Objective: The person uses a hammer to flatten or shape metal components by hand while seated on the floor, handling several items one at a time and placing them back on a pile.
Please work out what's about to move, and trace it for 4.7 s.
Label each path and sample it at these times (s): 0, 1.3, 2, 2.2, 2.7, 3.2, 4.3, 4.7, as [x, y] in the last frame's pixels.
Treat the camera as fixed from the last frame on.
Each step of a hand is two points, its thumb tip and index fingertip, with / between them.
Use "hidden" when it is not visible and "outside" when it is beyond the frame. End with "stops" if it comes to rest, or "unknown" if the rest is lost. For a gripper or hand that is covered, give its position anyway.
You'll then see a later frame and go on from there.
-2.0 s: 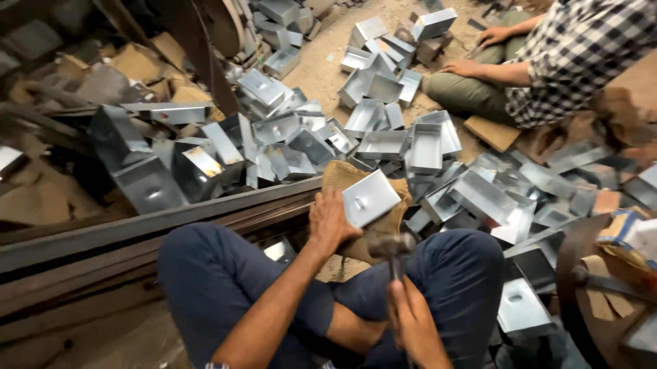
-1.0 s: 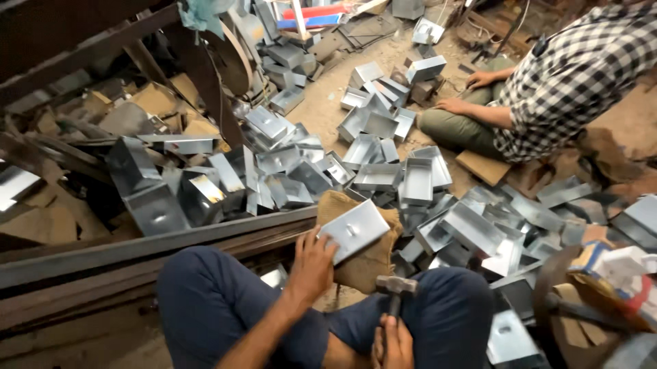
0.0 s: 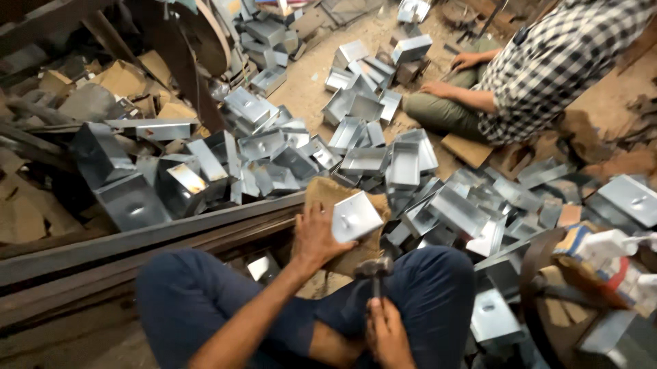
hammer: [375, 288] [410, 211] [383, 272] stops
left hand: [355, 250]/[327, 202] [340, 252]/[320, 208] [341, 250]/[321, 205] [340, 252]/[322, 206] [334, 254]/[309, 208] [334, 254]/[311, 209] [342, 248]/[316, 205] [338, 249]/[317, 207]
right hand: [376, 301]/[365, 306] [394, 220]/[394, 231] [379, 277]/[371, 286] [379, 280]/[369, 288] [380, 277]/[370, 284] [378, 278]/[368, 284] [380, 285]/[377, 281] [379, 278]/[371, 285]

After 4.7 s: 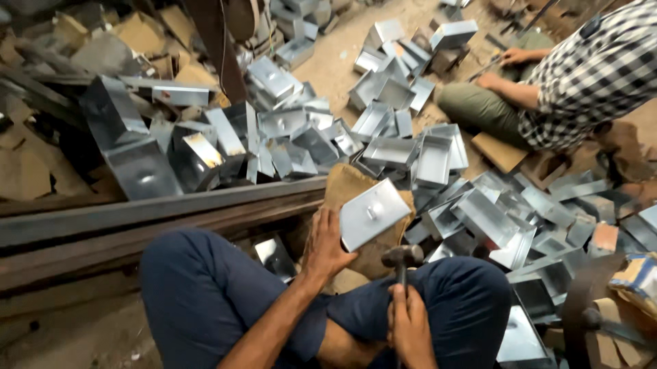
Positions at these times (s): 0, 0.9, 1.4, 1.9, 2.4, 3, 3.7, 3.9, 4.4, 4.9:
hammer: [401, 279] [425, 266] [419, 269] [420, 270] [419, 272] [417, 272] [407, 270] [431, 235] [416, 215] [396, 214]
left hand: [356, 250]/[338, 202] [358, 246]/[341, 192] [375, 206]/[415, 210] [357, 209]/[389, 235] [342, 245]/[380, 198] [354, 250]/[338, 193] [359, 251]/[344, 202] [357, 249]/[343, 202] stops
right hand: [399, 288]/[388, 294] [422, 278]/[408, 280] [418, 282]/[402, 282] [419, 282]/[403, 284] [417, 282]/[402, 283] [406, 278]/[400, 288] [402, 272]/[398, 286] [423, 245]/[418, 257] [410, 225]/[410, 236] [390, 224]/[391, 229]

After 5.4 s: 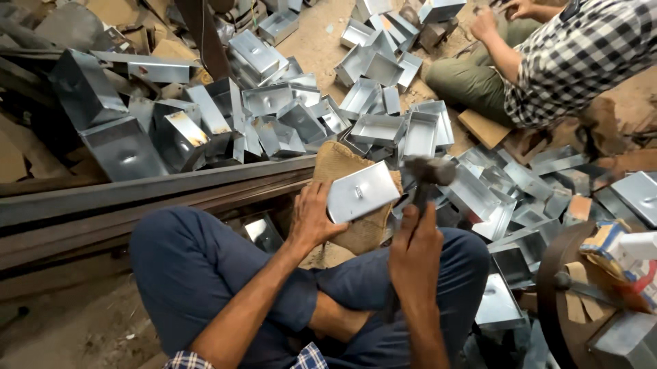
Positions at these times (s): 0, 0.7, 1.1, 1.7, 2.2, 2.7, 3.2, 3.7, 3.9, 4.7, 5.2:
hammer: [420, 201] [390, 218] [379, 253] [397, 273] [399, 270] [404, 277] [434, 206] [410, 222] [397, 230] [393, 226] [394, 226]
left hand: [347, 225]/[331, 180] [346, 226]/[332, 180] [351, 221]/[331, 179] [354, 168]/[398, 194] [342, 184]/[395, 203] [352, 218]/[339, 166] [346, 224]/[333, 172] stops
right hand: [407, 210]/[414, 209] [373, 224]/[383, 221] [379, 268]/[370, 280] [402, 286]/[403, 278] [394, 288]/[394, 279] [403, 298]/[406, 287] [417, 216]/[419, 222] [409, 232]/[397, 249] [389, 234]/[382, 243] stops

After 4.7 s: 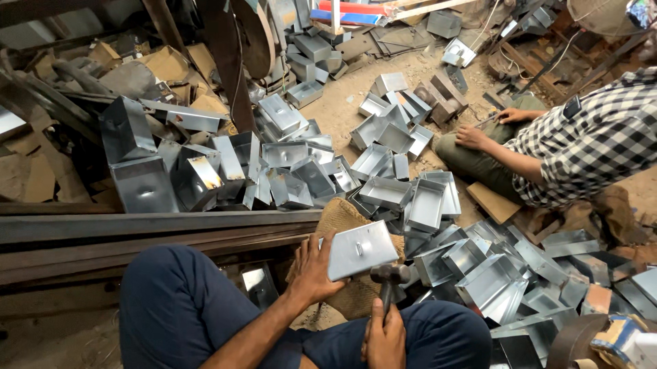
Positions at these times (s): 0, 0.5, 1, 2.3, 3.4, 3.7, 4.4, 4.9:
hammer: [387, 295] [388, 295] [386, 294] [442, 272] [398, 283] stops
left hand: [345, 283]/[332, 229] [345, 284]/[333, 231] [345, 282]/[332, 229] [286, 207]/[288, 232] [346, 285]/[329, 232] stops
right hand: [379, 298]/[370, 315] [380, 298]/[370, 310] [380, 297]/[367, 309] [431, 264]/[419, 276] [385, 279]/[384, 296] [383, 279]/[381, 296] [382, 280]/[378, 293] [381, 280]/[376, 291]

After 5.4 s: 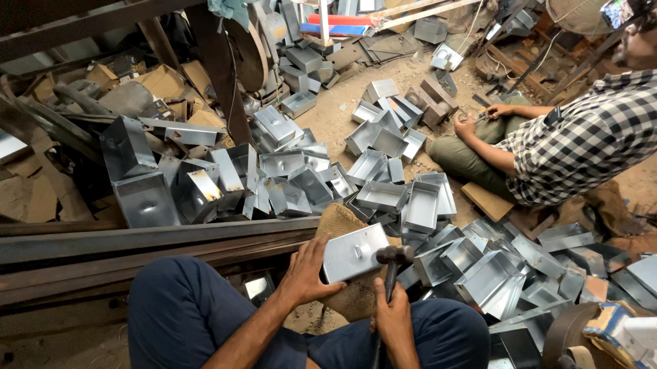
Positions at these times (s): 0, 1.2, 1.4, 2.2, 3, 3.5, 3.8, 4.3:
hammer: [390, 280] [403, 259] [389, 265] [409, 241] [404, 352] [400, 352] [392, 355] [403, 367]
sheet-metal box with small handle: [355, 253] [355, 253] [354, 253] [354, 252] [358, 265] [360, 268] [361, 274] [357, 279]
left hand: [342, 290]/[328, 235] [343, 286]/[332, 236] [344, 286]/[332, 236] [343, 285]/[332, 237] [348, 288]/[347, 241] [340, 282]/[361, 245] [343, 282]/[359, 247] [349, 271]/[357, 244]
right hand: [377, 279]/[374, 288] [392, 265]/[393, 275] [379, 264]/[386, 263] [396, 254]/[394, 264] [396, 355]/[400, 348] [392, 357]/outside [387, 358]/outside outside

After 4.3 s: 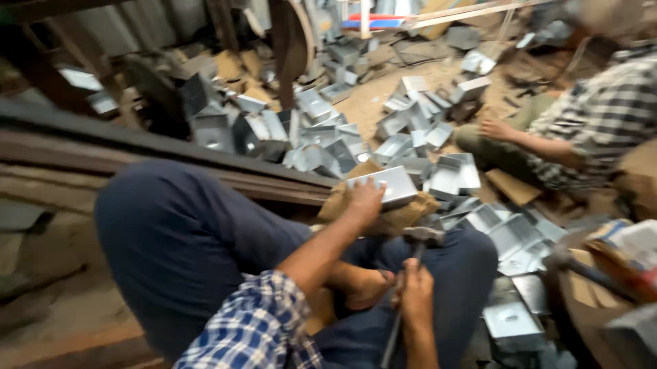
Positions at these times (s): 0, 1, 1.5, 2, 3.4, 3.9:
hammer: [416, 258] [401, 248] [399, 246] [417, 207] [388, 230] hidden
sheet-metal box with small handle: [383, 188] [383, 184] [385, 185] [389, 179] [389, 175] [386, 181]
left hand: [375, 204]/[384, 182] [376, 208]/[383, 181] [374, 209]/[383, 184] [375, 209]/[368, 172] [380, 203]/[382, 159] [405, 156]/[406, 138]
right hand: [413, 259]/[402, 272] [402, 245]/[389, 253] [400, 244]/[389, 252] [412, 201]/[414, 206] [389, 234]/[396, 225] [346, 208]/[369, 156]

